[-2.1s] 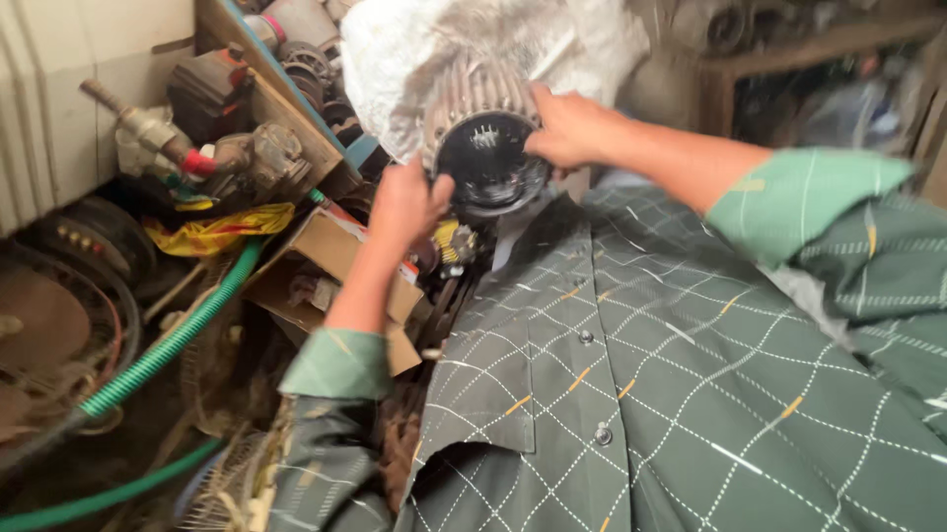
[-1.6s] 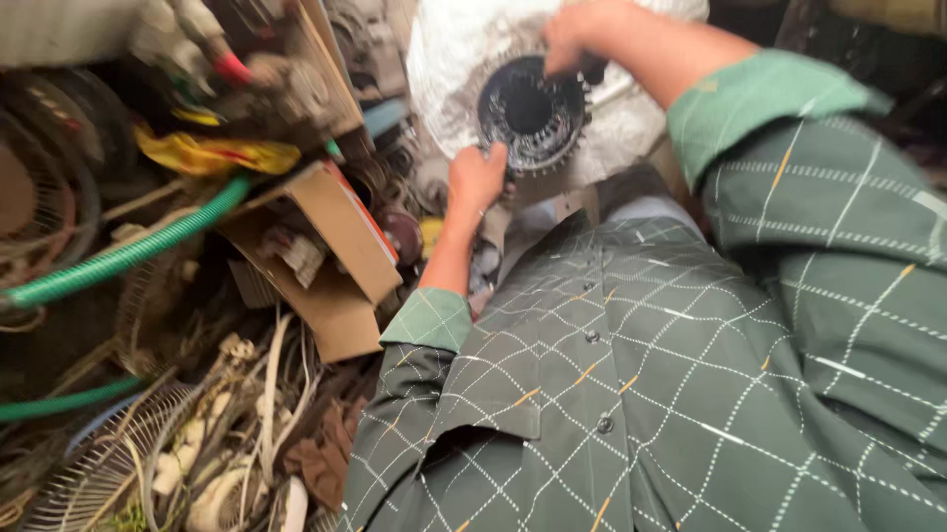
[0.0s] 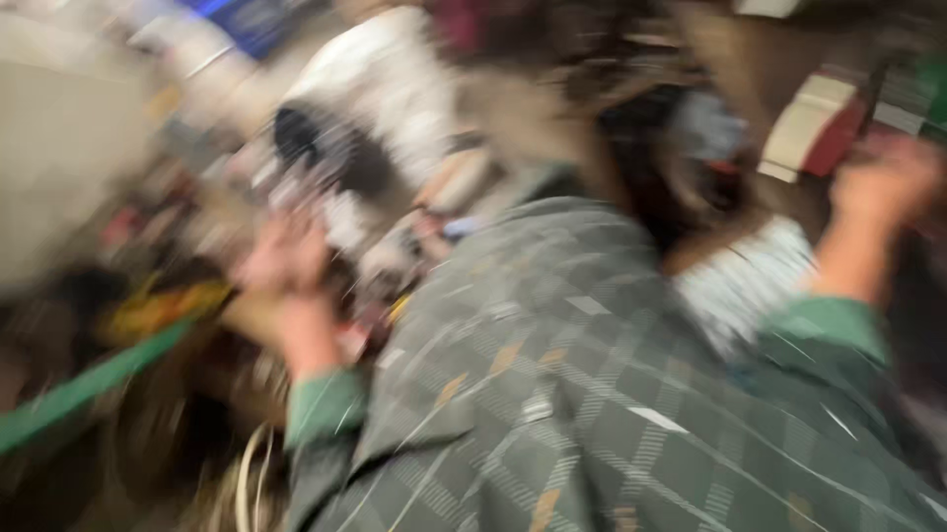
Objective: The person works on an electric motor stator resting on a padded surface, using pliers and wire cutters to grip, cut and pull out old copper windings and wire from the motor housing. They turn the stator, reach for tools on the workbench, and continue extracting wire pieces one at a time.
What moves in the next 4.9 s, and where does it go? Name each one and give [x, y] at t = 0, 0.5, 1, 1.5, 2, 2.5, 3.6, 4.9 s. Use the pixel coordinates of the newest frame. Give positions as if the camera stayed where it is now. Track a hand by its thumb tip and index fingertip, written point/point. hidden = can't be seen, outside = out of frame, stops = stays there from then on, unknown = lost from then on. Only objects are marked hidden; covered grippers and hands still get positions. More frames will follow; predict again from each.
finned motor stator housing: [314, 143] [314, 143] [314, 143] [334, 143] [353, 143] [371, 143] [340, 153] [324, 141]
thin metal rod: hidden hidden [267, 126] [357, 109] [377, 116] [419, 142] hidden hidden
left hand: [206, 244]/[266, 184] [208, 206]/[255, 150] [204, 115]/[227, 109] unknown
right hand: [857, 158]/[878, 149] [662, 127]/[656, 103] [278, 139]/[259, 124] [375, 105]/[378, 101] [394, 115]/[392, 110] [437, 141]/[449, 140] [326, 139]/[327, 139] [863, 180]/[882, 165]

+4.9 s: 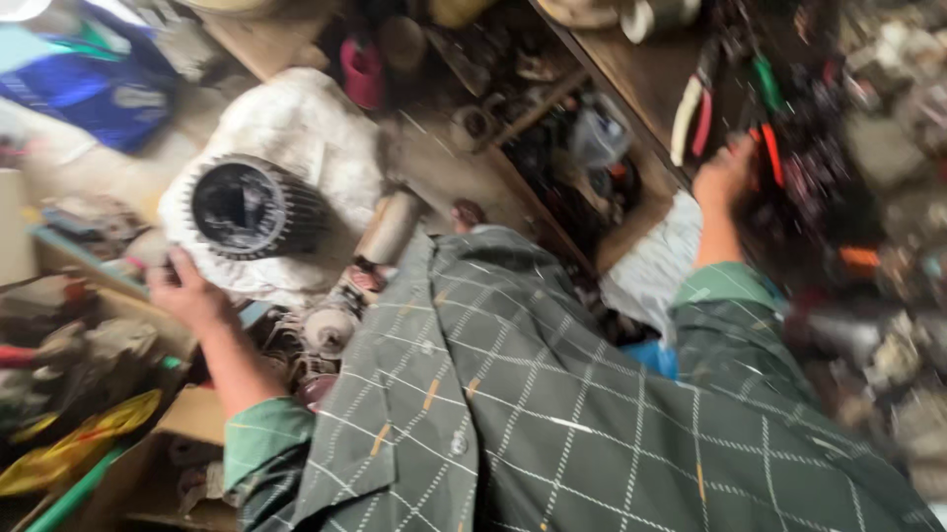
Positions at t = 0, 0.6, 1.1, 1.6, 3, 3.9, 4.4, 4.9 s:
finned motor stator housing: [252, 208] [252, 208] [250, 200] [268, 202] hidden [298, 205] [304, 205] [310, 205]
pliers with red and cream handles: [694, 106] [677, 99] [542, 104] [304, 167] [349, 196] [347, 206] [341, 222] [341, 217]
thin metal rod: hidden [191, 274] [204, 232] [216, 192] hidden hidden hidden hidden
left hand: [180, 249]/[187, 246] [191, 250]/[193, 248] [192, 203]/[185, 206] [216, 170]/[213, 183] unknown
right hand: [724, 150]/[733, 136] [657, 110]/[667, 104] [545, 151]/[541, 111] [384, 179]/[337, 183] [411, 208]/[392, 187] [387, 218]/[369, 197] [414, 235]/[370, 215] [396, 216]/[379, 206]

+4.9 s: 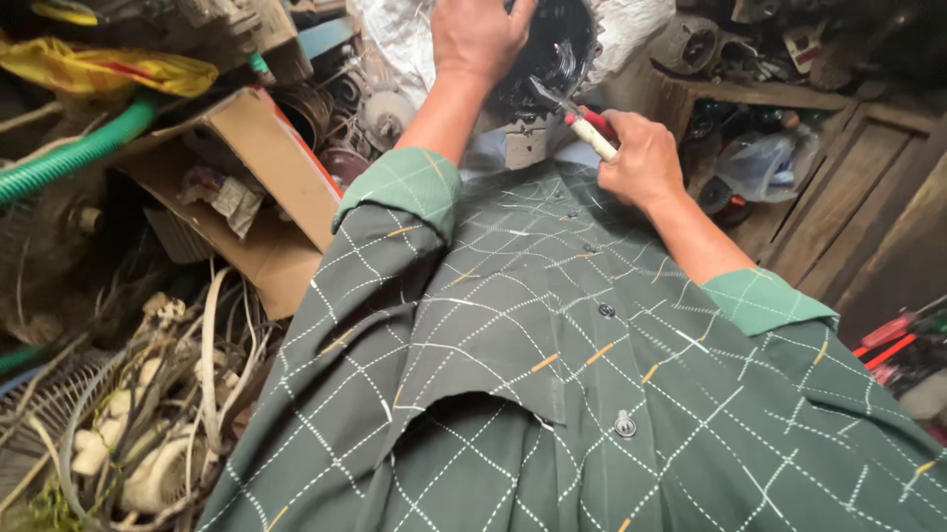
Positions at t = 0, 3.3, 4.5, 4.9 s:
finned motor stator housing: [547, 56] [529, 19] [508, 45] [508, 45]
pliers with red and cream handles: [580, 121] [600, 61] [619, 98] [616, 94]
left hand: outside/[504, 1] [535, 29]/[524, 1] [489, 88]/[492, 99] [500, 91]/[494, 73]
right hand: [606, 146]/[600, 120] [625, 95]/[603, 73] [642, 158]/[609, 97] [612, 168]/[590, 98]

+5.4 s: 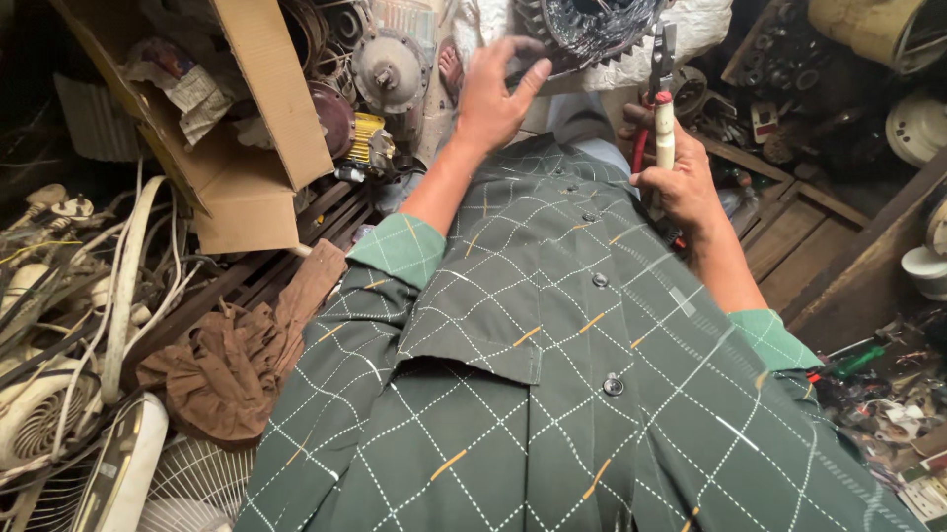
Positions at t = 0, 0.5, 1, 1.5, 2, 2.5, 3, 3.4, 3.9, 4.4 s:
pliers with red and cream handles: [661, 111] [649, 129] [628, 136] [578, 130] [594, 94] [637, 147] [646, 124] [717, 175] [772, 323] [815, 337]
thin metal rod: [520, 32] [494, 13] outside stops
bundle of copper winding wire: [550, 65] [573, 77] [542, 76] [519, 61] [501, 37] [491, 48] [498, 81] [504, 85] [468, 80] [530, 58]
left hand: [545, 64]/[531, 47] [563, 108]/[561, 102] [536, 99]/[535, 90] [520, 78]/[509, 32] [525, 52]/[527, 26] [494, 65]/[497, 46] [489, 67]/[484, 99] [515, 90]/[496, 102] [508, 53]/[499, 70] [556, 40]/[551, 74]
right hand: [638, 183]/[634, 111] [636, 194]/[624, 131] [611, 193]/[610, 140] [582, 148]/[587, 138] [602, 131]/[609, 109] [628, 210]/[612, 141] [656, 195]/[610, 127] [669, 219]/[687, 186] [734, 312]/[760, 323] [666, 206]/[708, 188]

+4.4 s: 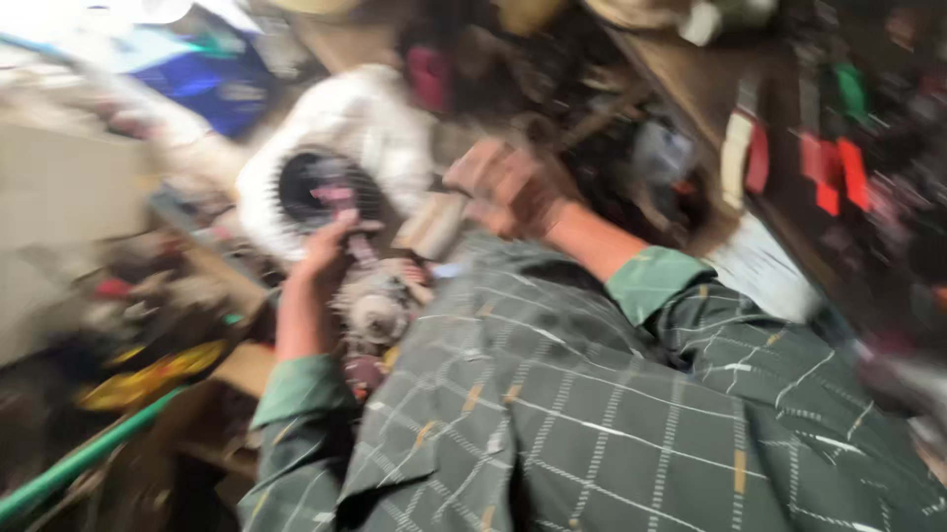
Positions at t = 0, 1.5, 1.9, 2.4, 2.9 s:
bundle of copper winding wire: [355, 236] [392, 102] [391, 121] [358, 120] [371, 125]
left hand: [353, 216]/[378, 228] [390, 152]/[373, 128] [374, 170]/[364, 168] [367, 164]/[377, 166] [370, 159]/[361, 166]
right hand: [484, 207]/[467, 178] [369, 3]/[399, 42] [393, 21]/[405, 52] [343, 78]/[332, 68] [356, 82]/[362, 76]

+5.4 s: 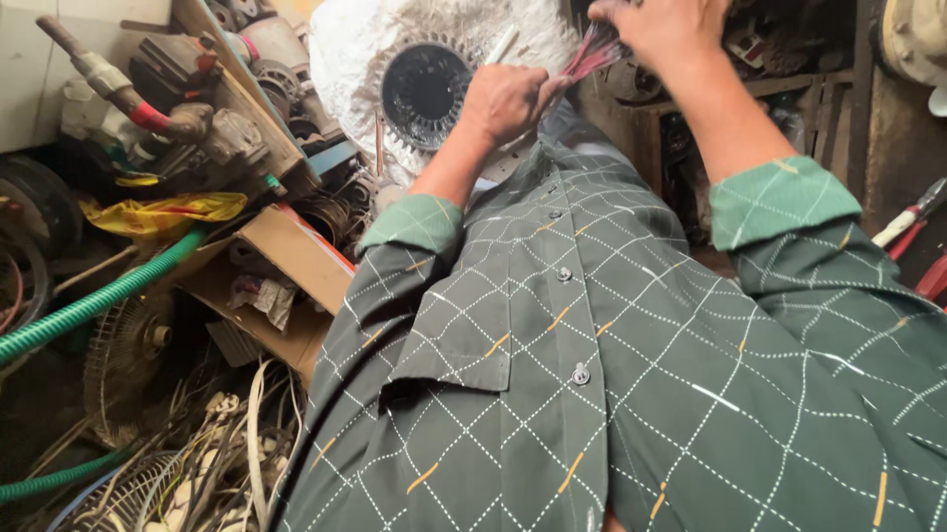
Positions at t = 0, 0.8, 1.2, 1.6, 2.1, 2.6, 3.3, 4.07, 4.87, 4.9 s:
bundle of copper winding wire: [589, 56] [602, 51] [611, 37] [591, 72] [586, 67] [584, 102] [583, 123] [577, 47] [804, 188] [828, 193]
left hand: [568, 81]/[533, 96] [559, 83]/[527, 96] [569, 66]/[538, 84] [572, 87]/[537, 93] [572, 88]/[538, 93] [572, 110]/[536, 108] [568, 127]/[532, 118] [563, 53]/[550, 63] [405, 30]/[390, 15] [407, 37]/[385, 12]
right hand: [601, 15]/[640, 9] [622, 15]/[621, 19] [627, 89]/[647, 53] [615, 86]/[611, 56] [601, 95]/[614, 46] [610, 103]/[617, 89] [601, 109]/[617, 124] [608, 45]/[602, 35] [790, 189]/[831, 190] [813, 197]/[856, 202]

